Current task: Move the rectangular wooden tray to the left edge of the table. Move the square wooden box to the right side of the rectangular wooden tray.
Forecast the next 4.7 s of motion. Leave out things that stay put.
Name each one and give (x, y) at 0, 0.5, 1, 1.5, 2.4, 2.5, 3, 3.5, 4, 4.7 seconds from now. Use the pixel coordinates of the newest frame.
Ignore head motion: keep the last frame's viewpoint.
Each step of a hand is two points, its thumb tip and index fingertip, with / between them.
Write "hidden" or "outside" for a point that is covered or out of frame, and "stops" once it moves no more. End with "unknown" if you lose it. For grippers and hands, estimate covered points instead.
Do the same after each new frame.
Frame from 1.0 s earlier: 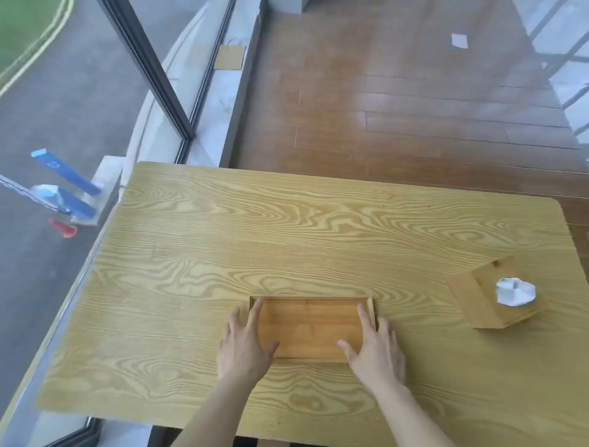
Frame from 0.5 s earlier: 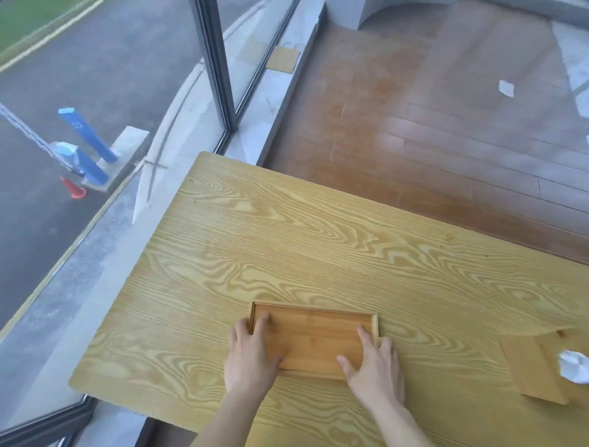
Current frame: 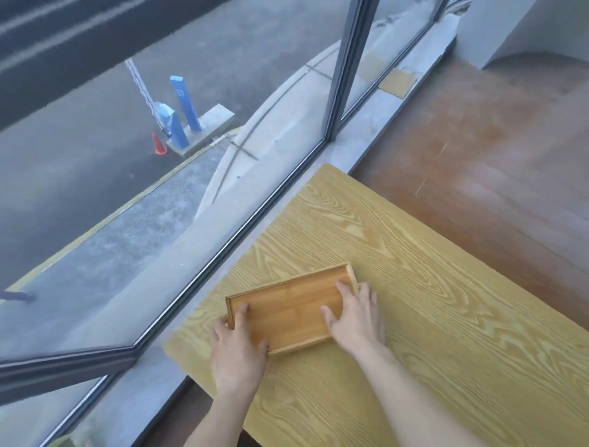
rectangular wooden tray: (294, 311) (267, 289) (272, 276) (269, 268) (274, 262) stops
left hand: (265, 339)/(242, 303) (258, 328)/(227, 301) (276, 326)/(258, 293) (272, 312)/(254, 279) (302, 286)/(277, 236) (320, 283)/(295, 228) (541, 376)/(523, 289) outside outside outside
right hand: (324, 304)/(341, 278) (280, 271)/(288, 245) (276, 306)/(284, 260) (274, 294)/(281, 250) (318, 275)/(353, 234) (343, 279)/(385, 240) (573, 399)/outside outside outside outside

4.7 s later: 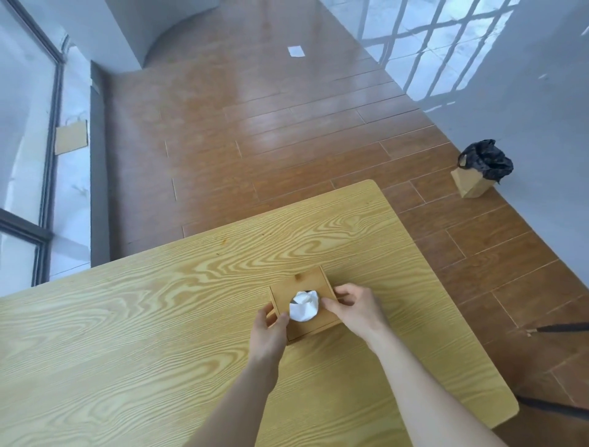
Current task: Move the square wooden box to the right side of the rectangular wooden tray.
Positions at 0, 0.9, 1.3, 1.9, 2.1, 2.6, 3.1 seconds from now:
square wooden tissue box: (304, 304) outside outside outside outside outside outside
left hand: (286, 312)/(274, 302) outside outside outside outside outside outside
right hand: (322, 301)/(332, 293) (10, 343)/(36, 321) outside outside outside outside outside

